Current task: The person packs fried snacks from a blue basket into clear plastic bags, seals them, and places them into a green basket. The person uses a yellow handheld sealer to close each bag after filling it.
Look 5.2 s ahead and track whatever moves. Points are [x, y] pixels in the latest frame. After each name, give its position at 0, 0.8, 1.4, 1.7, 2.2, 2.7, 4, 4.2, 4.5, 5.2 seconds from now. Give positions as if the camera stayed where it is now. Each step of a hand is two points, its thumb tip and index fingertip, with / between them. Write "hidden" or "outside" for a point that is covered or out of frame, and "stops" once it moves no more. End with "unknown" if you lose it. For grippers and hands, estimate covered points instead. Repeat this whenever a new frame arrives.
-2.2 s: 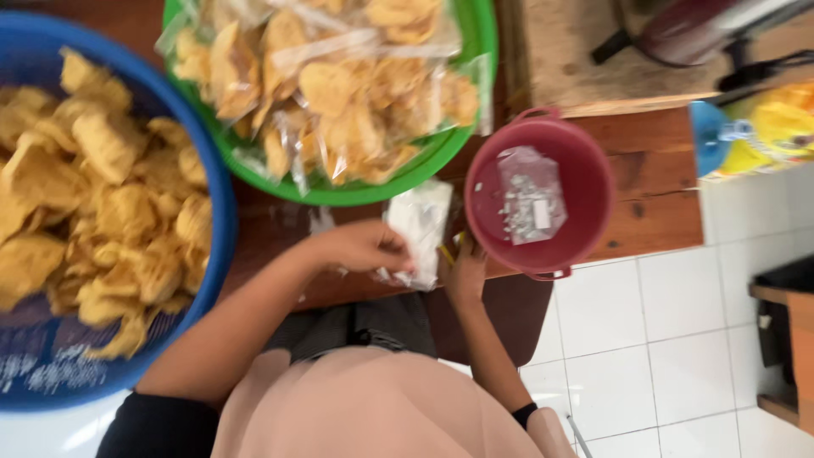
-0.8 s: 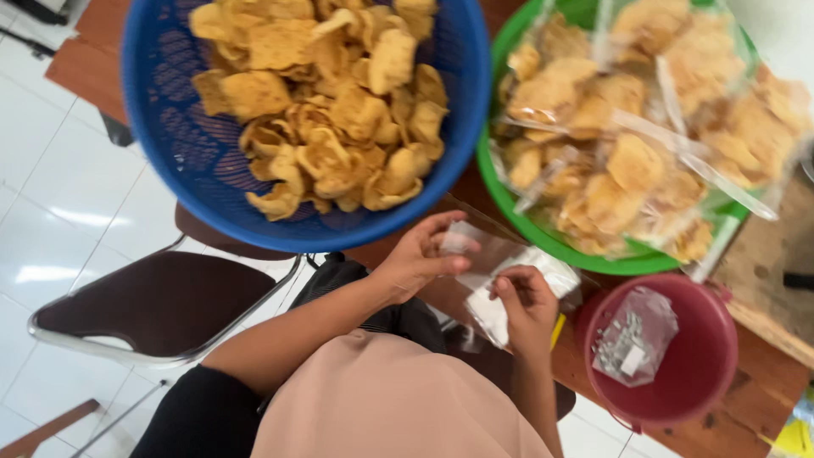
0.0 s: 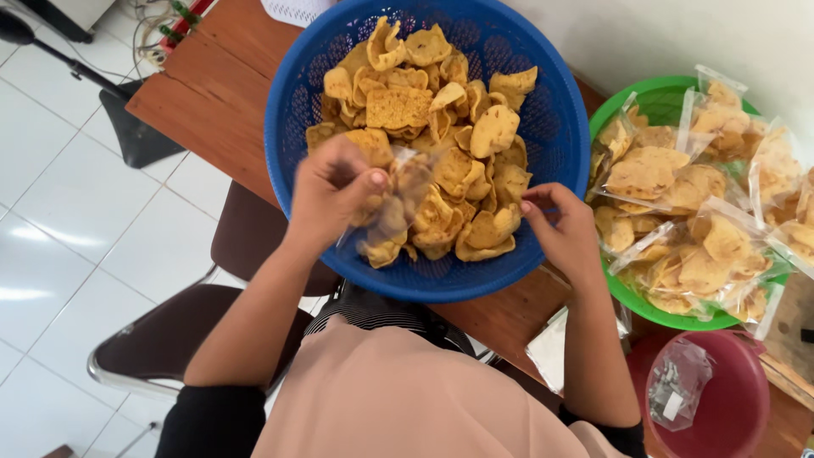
clear plastic bag: [392, 197] [455, 223] [480, 235] [484, 240] [488, 235] [502, 219] [441, 249] [435, 256] [404, 198] [390, 186]
curled fried cracker: [486, 238] [486, 238] [486, 238] [486, 238] [486, 238] [486, 238] [486, 238] [486, 238] [486, 238] [506, 167]
left hand: [386, 173]/[367, 177] [437, 215]/[460, 203] [458, 220]/[473, 211] [468, 221]/[472, 214] [474, 221]/[474, 216] [475, 212]/[487, 206] [444, 230]/[475, 223] [455, 241]/[472, 229] [410, 192]/[407, 180] [398, 182]/[391, 167]
right hand: [521, 203]/[523, 194] [475, 221]/[494, 195] [488, 228]/[499, 195] [490, 231]/[493, 202] [496, 225]/[494, 201] [506, 219]/[501, 218] [492, 263]/[425, 196] [482, 259]/[426, 202] [501, 217]/[475, 182] [522, 195]/[525, 171]

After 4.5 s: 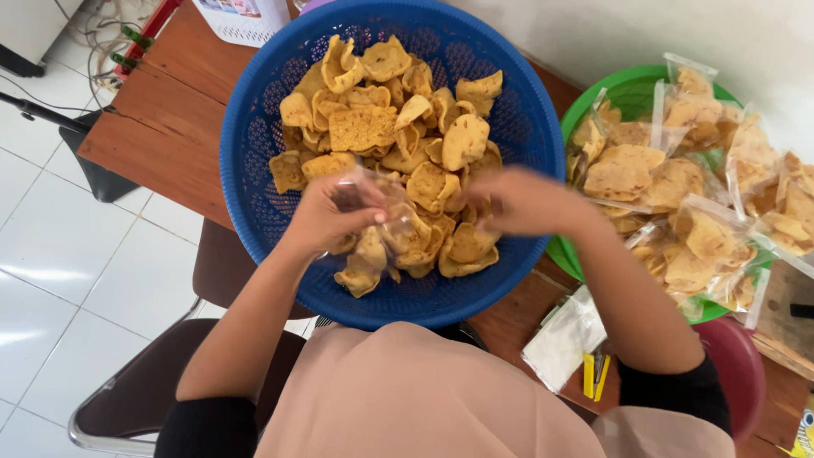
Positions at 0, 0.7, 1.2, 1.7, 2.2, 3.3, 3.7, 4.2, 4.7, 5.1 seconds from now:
clear plastic bag: [379, 223] [363, 212] [300, 198] [282, 214] [387, 230] [405, 240] [411, 246] [419, 246] [413, 276] [407, 281]
curled fried cracker: [468, 252] [479, 178] [480, 156] stops
large flat fried cracker: hidden [467, 226] [467, 226] [378, 232] [449, 181] [445, 203] [466, 219] [441, 229] [428, 244] [426, 263]
left hand: [385, 217]/[380, 204] [371, 207]/[362, 192] [316, 190]/[298, 174] [294, 201]/[274, 183] [399, 239]/[394, 217] [419, 242]/[415, 224] [422, 247]/[417, 226] [440, 242]/[438, 231] [432, 229]/[439, 208] [433, 246]/[437, 219]
right hand: [479, 233]/[450, 199] [499, 207]/[500, 183] [456, 214]/[456, 199] [403, 251]/[380, 210] [497, 203]/[474, 135] [493, 230]/[448, 173] [497, 216]/[466, 173] [474, 210]/[447, 178] [446, 217]/[448, 194] [438, 246]/[438, 224]

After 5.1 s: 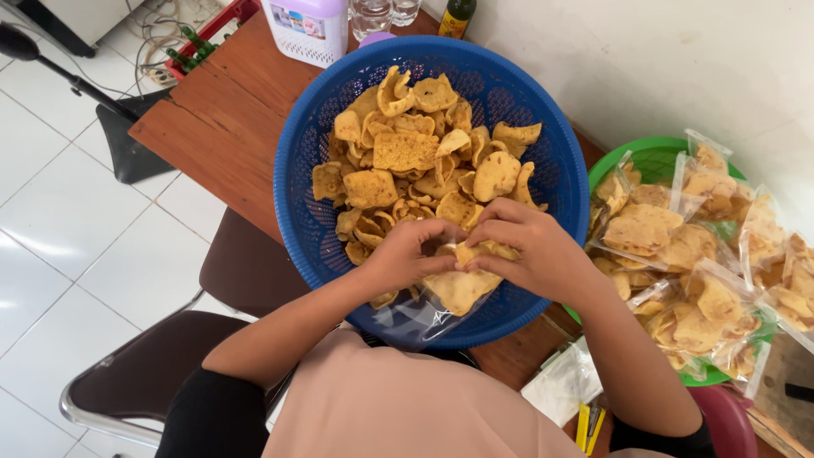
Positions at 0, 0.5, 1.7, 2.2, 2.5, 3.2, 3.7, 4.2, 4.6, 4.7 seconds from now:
clear plastic bag: [435, 295] [430, 300] [449, 301] [460, 299] [461, 303] [431, 296] [453, 199] [323, 169] [288, 187] [288, 189]
large flat fried cracker: [460, 277] [458, 275] [470, 278] [478, 272] [478, 281] [418, 302] [436, 192] [323, 153] [286, 169] [286, 171]
left hand: [461, 265]/[467, 240] [447, 235]/[465, 235] [465, 235]/[469, 234] [470, 229]/[470, 229] [473, 231]/[472, 230] [493, 250]/[490, 243] [420, 239]/[422, 192] [282, 147]/[338, 113] [247, 169]/[301, 126] [247, 173]/[301, 129]
right hand: [472, 264]/[474, 243] [476, 247]/[488, 234] [490, 271]/[496, 260] [500, 255]/[506, 245] [501, 258]/[509, 247] [498, 284]/[501, 280] [506, 223]/[510, 223] [412, 254]/[408, 229] [409, 287]/[384, 272] [411, 293]/[388, 279]

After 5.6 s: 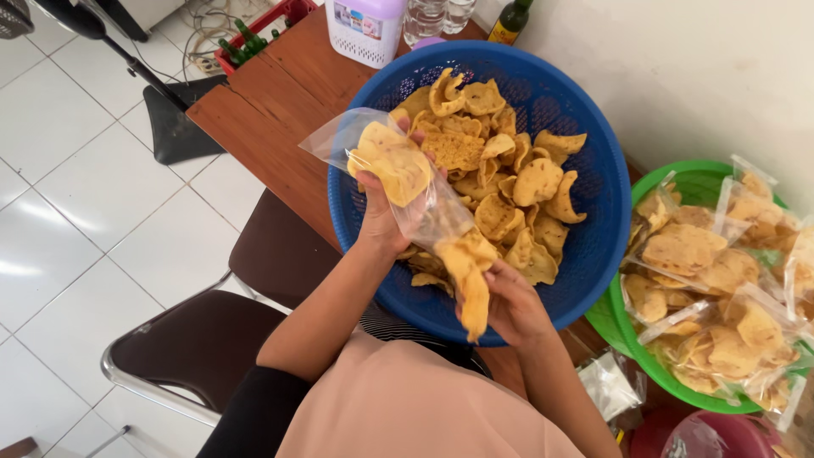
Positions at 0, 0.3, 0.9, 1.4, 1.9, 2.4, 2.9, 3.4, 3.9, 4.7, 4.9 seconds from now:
clear plastic bag: [392, 176] [382, 176] [354, 181] [380, 181] [418, 200] [423, 212] [446, 225] [441, 224] [446, 230] [463, 217] [476, 225]
large flat fried cracker: [390, 163] [375, 159] [345, 166] [376, 169] [415, 186] [417, 199] [435, 223] [432, 216] [434, 210] [457, 177] [475, 192]
folded bumpy fried cracker: [468, 277] [495, 260] [491, 252] [487, 232] [468, 243] [471, 244] [503, 249] [492, 257] [488, 267] [481, 247] [491, 246]
left hand: [357, 178]/[405, 122] [342, 184]/[389, 120] [316, 202]/[355, 121] [368, 207]/[380, 119] [420, 236]/[428, 139] [437, 268]/[447, 168] [387, 292]/[462, 157] [445, 266]/[444, 169] [437, 262]/[454, 177] [433, 197]/[491, 198] [448, 210]/[506, 215]
right hand: [489, 274]/[465, 261] [511, 266]/[503, 243] [505, 256]/[511, 219] [518, 253]/[526, 231] [501, 272]/[506, 255] [502, 274]/[508, 240] [546, 269]/[542, 234] [515, 283]/[523, 242] [503, 306]/[525, 254] [496, 278]/[522, 247] [506, 273]/[516, 251]

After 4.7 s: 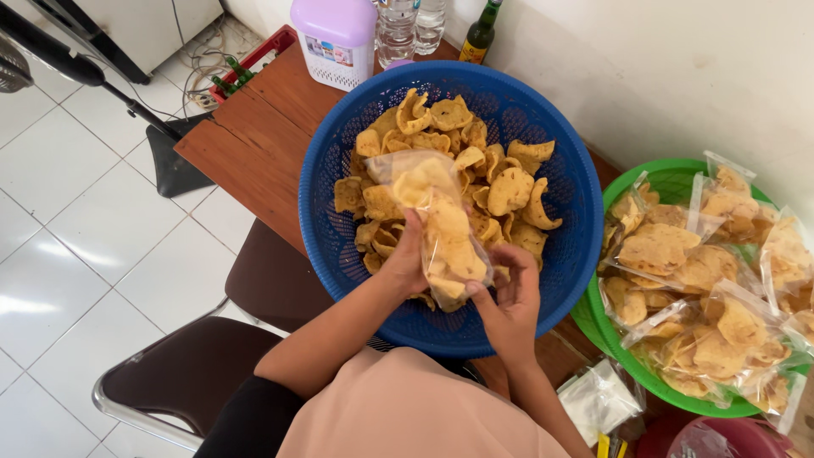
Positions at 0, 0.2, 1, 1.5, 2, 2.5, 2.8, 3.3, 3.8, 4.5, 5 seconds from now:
clear plastic bag: [435, 226] [448, 233] [470, 285] [462, 273] [465, 284] [453, 291] [451, 313] [455, 314] [447, 299] [465, 267] [470, 264]
large flat fried cracker: [426, 188] [444, 202] [456, 304] [453, 288] [464, 299] [450, 307] [448, 336] [450, 333] [437, 316] [453, 285] [462, 278]
folded bumpy fried cracker: [453, 254] [461, 253] [486, 272] [476, 261] [469, 261] [466, 259] [457, 290] [462, 290] [468, 271] [476, 251] [481, 250]
left hand: [403, 210]/[464, 207] [419, 221]/[480, 223] [481, 290]/[505, 244] [478, 242]/[489, 241] [474, 221]/[487, 222] [460, 207]/[474, 213] [465, 277]/[475, 268] [466, 282]/[473, 271] [498, 255]/[483, 232] [475, 227]/[495, 233] [491, 222]/[501, 221]
right hand: [471, 284]/[493, 252] [479, 279]/[487, 256] [505, 262]/[505, 271] [495, 269]/[501, 258] [488, 271]/[491, 252] [495, 265]/[506, 253] [490, 279]/[498, 270] [495, 291]/[500, 264] [498, 278]/[508, 265] [511, 243]/[525, 243] [520, 232]/[539, 213]

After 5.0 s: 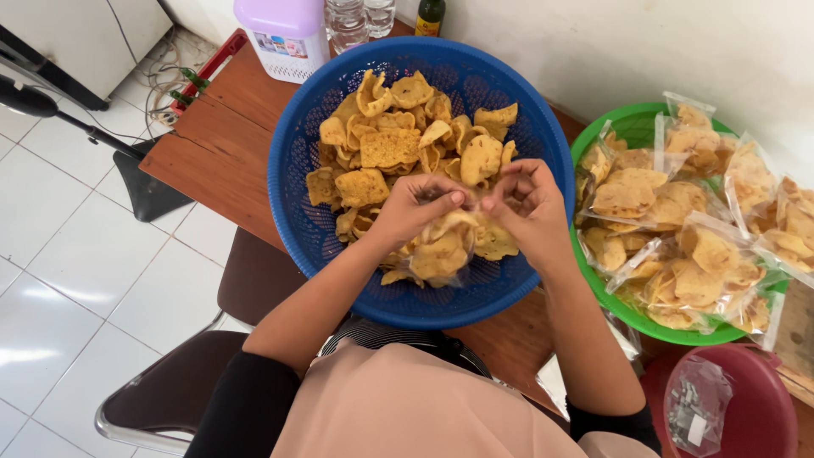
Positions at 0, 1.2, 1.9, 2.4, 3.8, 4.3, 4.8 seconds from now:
clear plastic bag: [445, 242] [472, 234] [484, 249] [485, 246] [490, 255] [477, 237] [473, 268]
large flat fried cracker: [439, 257] [463, 249] [477, 269] [475, 264] [484, 268] [459, 250] [451, 275]
folded bumpy fried cracker: [454, 226] [481, 226] [490, 238] [493, 236] [499, 245] [494, 225] [503, 260]
left hand: [461, 198]/[470, 196] [469, 200]/[460, 199] [472, 210]/[476, 205] [479, 220]/[481, 211] [483, 241]/[470, 228] [498, 200]/[497, 195] [522, 237]/[514, 230]
right hand: [488, 203]/[504, 182] [520, 218]/[509, 213] [529, 224]/[528, 220] [527, 228]/[527, 215] [540, 251]/[539, 244] [530, 220]/[531, 223] [534, 251]/[530, 263]

